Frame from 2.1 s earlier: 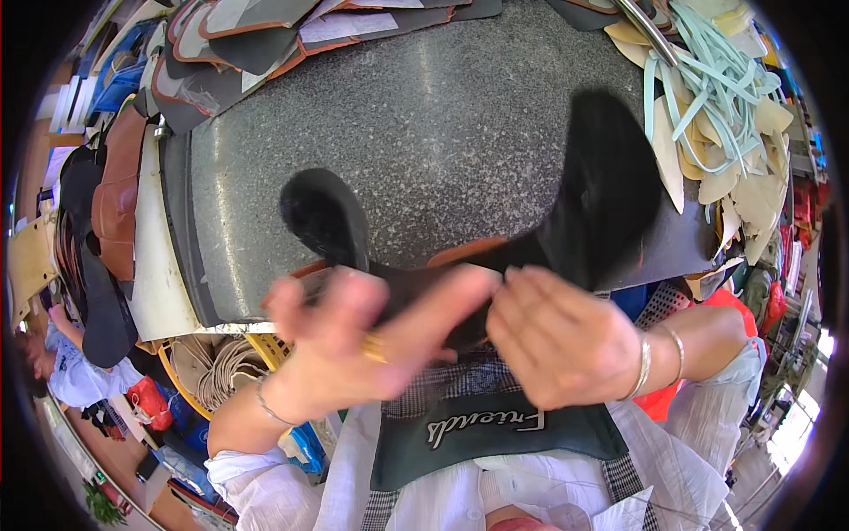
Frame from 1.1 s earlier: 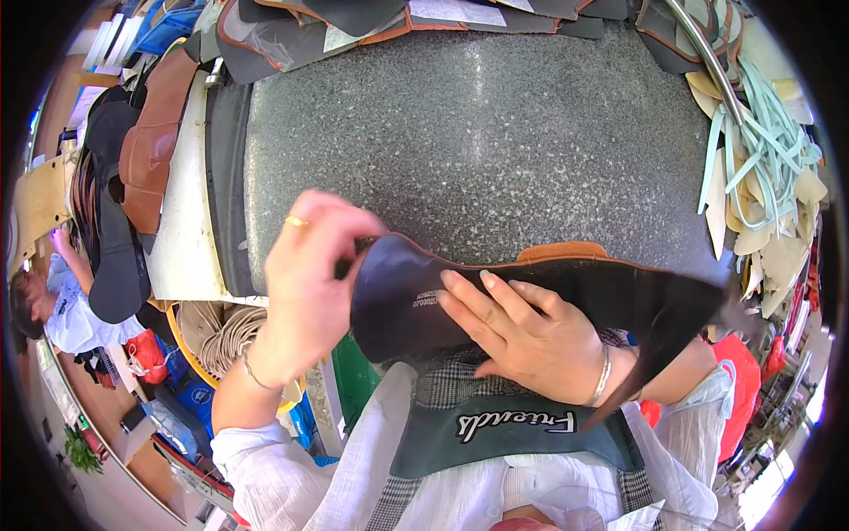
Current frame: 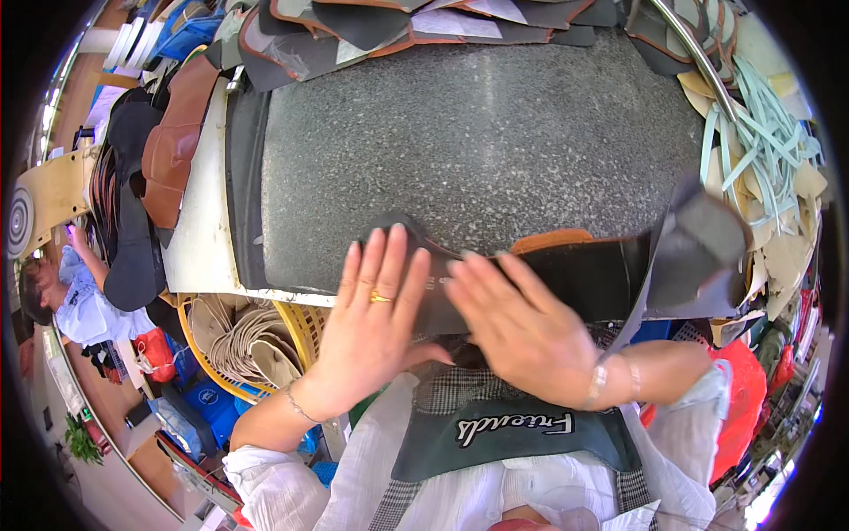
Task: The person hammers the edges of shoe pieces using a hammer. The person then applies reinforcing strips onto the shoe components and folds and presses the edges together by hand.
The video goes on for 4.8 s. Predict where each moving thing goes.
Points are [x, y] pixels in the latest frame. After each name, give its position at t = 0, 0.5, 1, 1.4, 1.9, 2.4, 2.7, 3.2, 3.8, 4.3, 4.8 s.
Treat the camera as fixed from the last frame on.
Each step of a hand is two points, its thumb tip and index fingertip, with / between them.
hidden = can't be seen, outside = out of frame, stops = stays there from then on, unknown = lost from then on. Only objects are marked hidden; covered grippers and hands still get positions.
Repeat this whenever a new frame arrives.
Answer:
brown leather shoe upper with black lining: [550, 276] [493, 244] [501, 219] [481, 242] [479, 274] [479, 282] [465, 282] [476, 279] [444, 60] [440, 178] [159, 131]
left hand: [437, 362]/[416, 250] [443, 297]/[496, 252] [532, 259]/[533, 242] [520, 311]/[568, 272] [571, 356]/[608, 284] [558, 358]/[616, 291] [557, 349]/[618, 276] [516, 337]/[555, 294] [469, 237]/[477, 200] [411, 215]/[329, 146] [232, 128]/[146, 83]
right hand: [492, 335]/[466, 285] [623, 331]/[615, 296] [612, 267]/[654, 165] [629, 294]/[606, 276] [643, 258]/[639, 268] [624, 259]/[638, 226] [665, 220]/[683, 197] [546, 376]/[587, 270] [660, 254]/[713, 155] [562, 202]/[531, 169] [581, 61]/[569, 17]

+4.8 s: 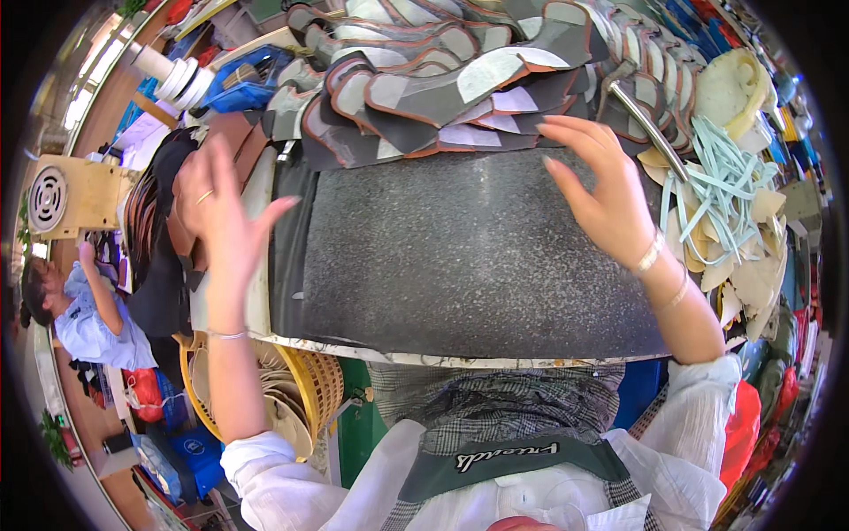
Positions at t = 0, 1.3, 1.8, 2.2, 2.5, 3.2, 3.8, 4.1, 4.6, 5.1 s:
brown leather shoe upper with black lining: [484, 77] [557, 312] [563, 305] [563, 305] [563, 305] [544, 305] [546, 303] [546, 325] [545, 335] [563, 316]
light blue reinforcing strip: hidden hidden [552, 329] [557, 325] [558, 321] [534, 319] [549, 307] [534, 309] [507, 312] [477, 315]
left hand: [283, 195]/[221, 133] [554, 418]/[583, 363] [500, 337]/[490, 279] [501, 345]/[566, 320] [501, 340]/[570, 315] [464, 332]/[471, 316] [502, 303]/[506, 238] [501, 336]/[529, 303] [490, 364]/[514, 337] [481, 320]/[454, 269]
right hand: [556, 163]/[548, 130] [722, 271]/[730, 265] [614, 324]/[620, 313] [609, 323]/[625, 310] [617, 301]/[651, 273] [524, 388]/[522, 329] [569, 291]/[553, 221] [579, 334]/[575, 319] [578, 379]/[568, 340] [576, 371]/[572, 334]

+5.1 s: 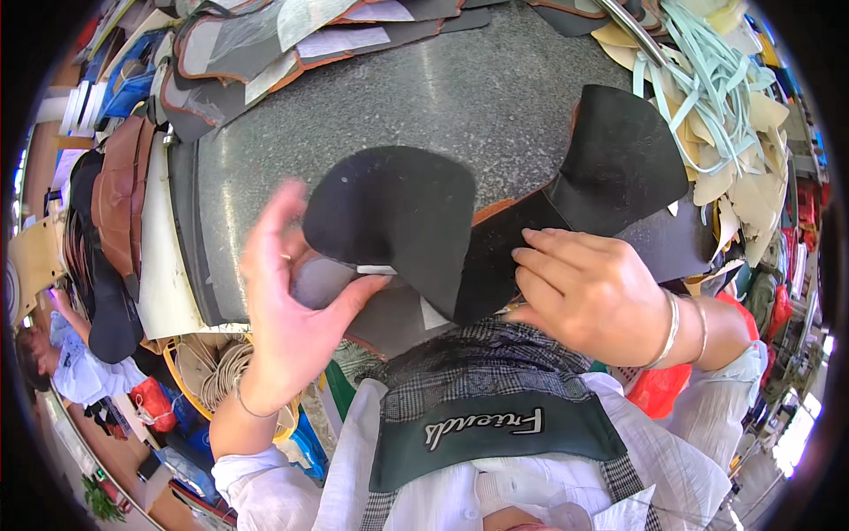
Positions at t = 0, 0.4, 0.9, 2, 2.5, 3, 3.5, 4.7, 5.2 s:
brown leather shoe upper with black lining: [504, 252] [496, 257] [494, 260] [501, 264] [487, 252] [429, 208] [425, 228] [431, 290] [441, 285]
left hand: [386, 273]/[340, 213] [347, 283]/[364, 262] [329, 292]/[338, 264] [310, 257]/[296, 223] [462, 340]/[470, 267] [487, 327]/[512, 267] [476, 292]/[515, 246] [530, 346]/[563, 252] [447, 343]/[467, 287]
right hand: [539, 316]/[528, 270] [463, 326]/[430, 278] [450, 334]/[399, 295] [408, 321]/[383, 297] [534, 312]/[510, 266] [593, 308]/[573, 284] [582, 263]/[555, 250] [604, 219]/[605, 192] [514, 363]/[548, 245]

